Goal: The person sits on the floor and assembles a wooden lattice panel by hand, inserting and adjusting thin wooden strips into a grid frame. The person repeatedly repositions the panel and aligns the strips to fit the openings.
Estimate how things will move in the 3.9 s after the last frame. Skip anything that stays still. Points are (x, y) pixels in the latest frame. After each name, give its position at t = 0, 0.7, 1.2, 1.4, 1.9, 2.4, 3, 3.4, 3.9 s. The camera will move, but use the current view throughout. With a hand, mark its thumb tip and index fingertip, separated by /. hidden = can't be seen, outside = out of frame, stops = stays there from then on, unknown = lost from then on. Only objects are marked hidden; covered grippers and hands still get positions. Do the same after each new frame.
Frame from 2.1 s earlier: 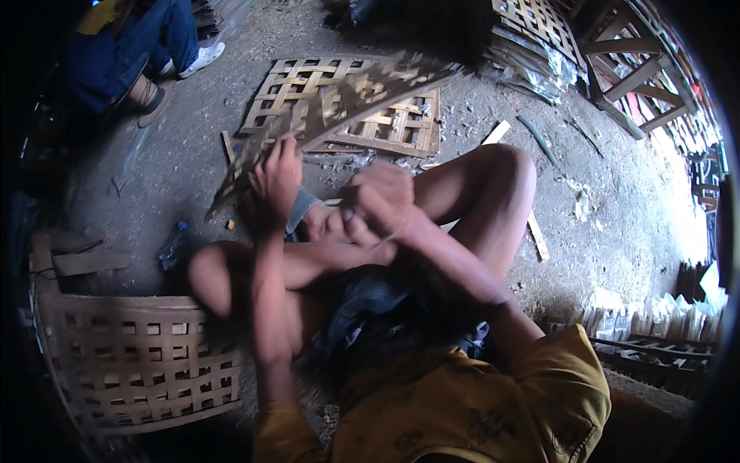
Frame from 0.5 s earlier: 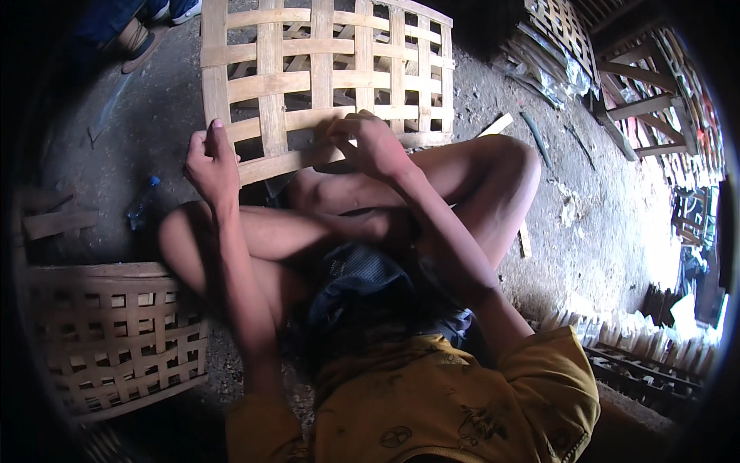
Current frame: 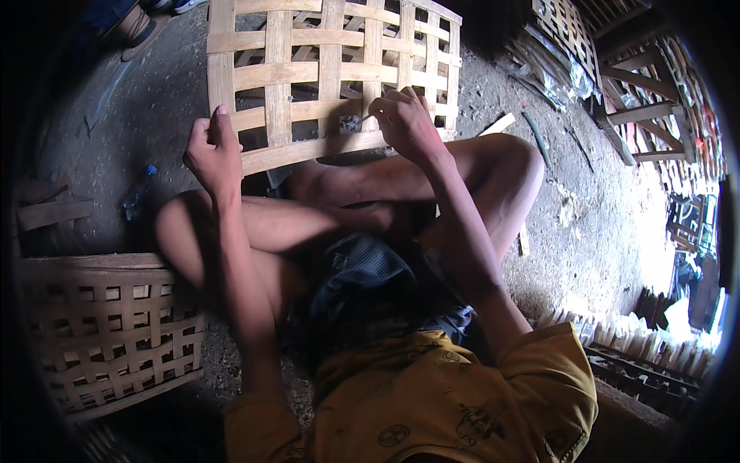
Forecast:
small thin bamboo stick: (380, 113) (357, 123) (365, 121) (368, 120) (349, 124) (350, 123) (342, 126) (348, 128) (346, 133)
right hand: (378, 113)/(372, 112) (367, 127)/(357, 123) (353, 130)/(341, 125) (384, 118)/(374, 114) (354, 130)/(352, 126) (349, 131)/(351, 126) (335, 135)/(335, 134) (346, 130)/(350, 126) (347, 132)/(351, 132)

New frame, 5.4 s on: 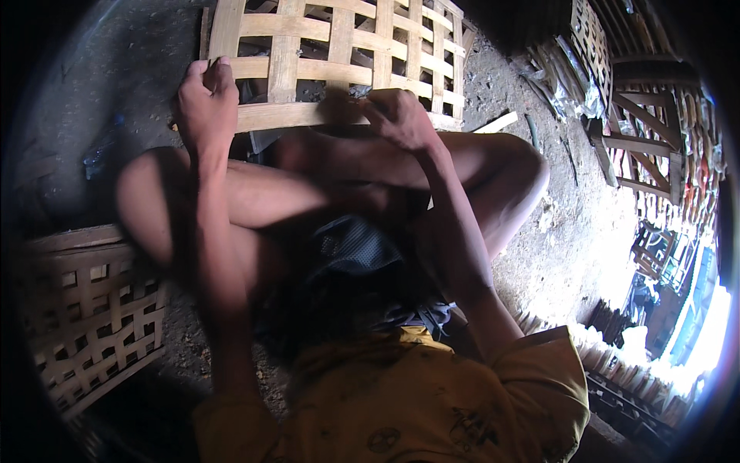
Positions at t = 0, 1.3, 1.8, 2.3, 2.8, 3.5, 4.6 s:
woven bamboo lattice panel: (350, 35) (348, 43) (357, 50) (365, 49) stops
small thin bamboo stick: (361, 101) hidden hidden (363, 88) (378, 92) (394, 72) hidden
left hand: (222, 60)/(214, 69) (227, 65)/(221, 77) (284, 74)/(259, 52) (327, 100)/(323, 93) (326, 95)/(321, 93) (325, 102)/(314, 103) (327, 95)/(322, 98)
right hand: (362, 106)/(372, 112) (316, 113)/(329, 115) (411, 67)/(418, 79) (374, 90)/(374, 91) (381, 89)/(389, 90) (376, 89)/(385, 95) (375, 85)/(386, 89)

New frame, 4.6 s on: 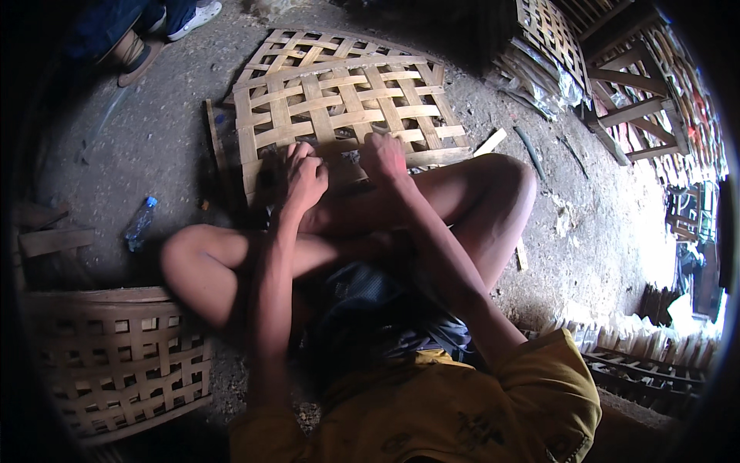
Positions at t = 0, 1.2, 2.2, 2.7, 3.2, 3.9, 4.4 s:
woven bamboo lattice panel: (341, 113) (315, 100) (328, 107) (332, 113) (316, 57) (314, 83) (330, 85)
small thin bamboo stick: hidden (367, 140) (368, 114) (379, 109) (390, 95) (365, 115) (287, 168)
left hand: (322, 164)/(318, 167) (317, 180)/(296, 168) (301, 174)/(278, 166) (227, 161)/(217, 175) (198, 150)/(206, 152) (200, 149)/(215, 165) (210, 147)/(226, 165)
right hand: (360, 145)/(371, 146) (361, 142)/(367, 144) (368, 120)/(384, 119) (374, 117)/(389, 116) (387, 102)/(393, 101) (369, 116)/(376, 126) (288, 189)/(289, 173)

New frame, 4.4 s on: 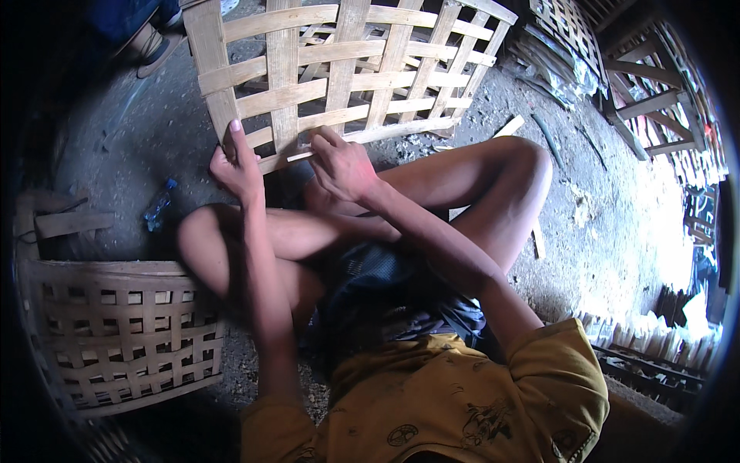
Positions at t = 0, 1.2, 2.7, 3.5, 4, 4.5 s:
woven bamboo lattice panel: (351, 66) (360, 62) (382, 68) stops
small thin bamboo stick: (309, 145) (390, 125) (397, 130) (405, 124) (403, 129) (415, 127)
right hand: (309, 164)/(311, 149) (401, 125)/(400, 130) (393, 140)/(386, 132) (416, 132)/(408, 125) (413, 131)/(410, 129) (424, 130)/(421, 123)

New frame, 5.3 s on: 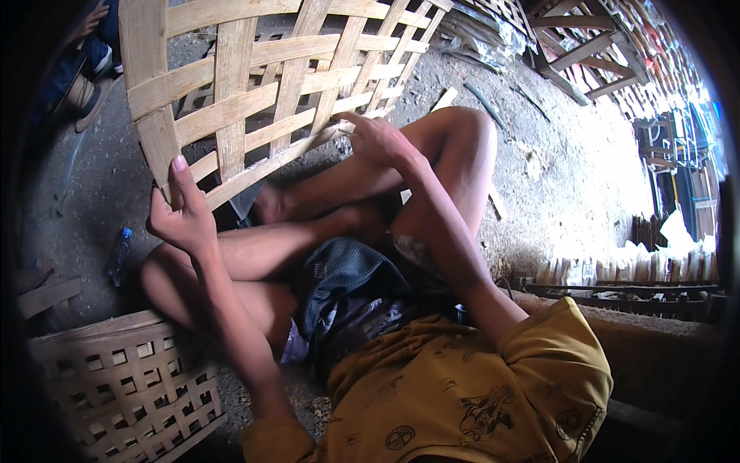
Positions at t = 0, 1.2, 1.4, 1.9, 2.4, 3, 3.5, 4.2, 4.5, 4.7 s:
woven bamboo lattice panel: (303, 66) (304, 73) (306, 66) (305, 64) (298, 66) (300, 64) (304, 67) (299, 67) (295, 79) (296, 81)
small thin bamboo stick: (342, 127) (353, 120) (361, 114) (351, 122) (349, 122) (343, 128) (382, 104) (370, 109) (369, 108) (373, 103)
right hand: (354, 137)/(341, 120) (356, 121)/(361, 120) (366, 117)/(370, 119) (358, 125)/(359, 126) (359, 123)/(353, 121) (344, 131)/(339, 131) (387, 106)/(387, 107) (379, 111)/(372, 107) (373, 108)/(376, 103) (374, 107)/(378, 103)

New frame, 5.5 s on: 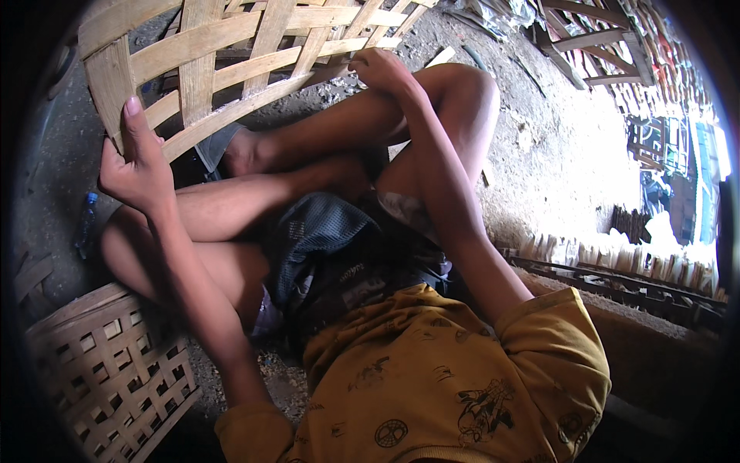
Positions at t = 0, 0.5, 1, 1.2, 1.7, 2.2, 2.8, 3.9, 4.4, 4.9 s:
woven bamboo lattice panel: (277, 21) (280, 19) (278, 14) (278, 15) (278, 16) (283, 13) (282, 16) outside stops
left hand: (135, 95)/(144, 113) (132, 100)/(145, 118) (134, 99)/(145, 121) (133, 100)/(144, 122) (133, 100)/(145, 121) (134, 100)/(145, 118) (136, 98)/(146, 114) (138, 99)/(149, 123) (138, 100)/(150, 127) (135, 106)/(148, 137)
right hand: (351, 64)/(351, 63) (357, 65)/(352, 59) (341, 69)/(347, 60) (341, 64)/(345, 58) (343, 66)/(342, 57) (339, 62)/(336, 66) (357, 64)/(362, 65) (342, 68)/(350, 63) (352, 73)/(355, 72) (351, 69)/(351, 74)

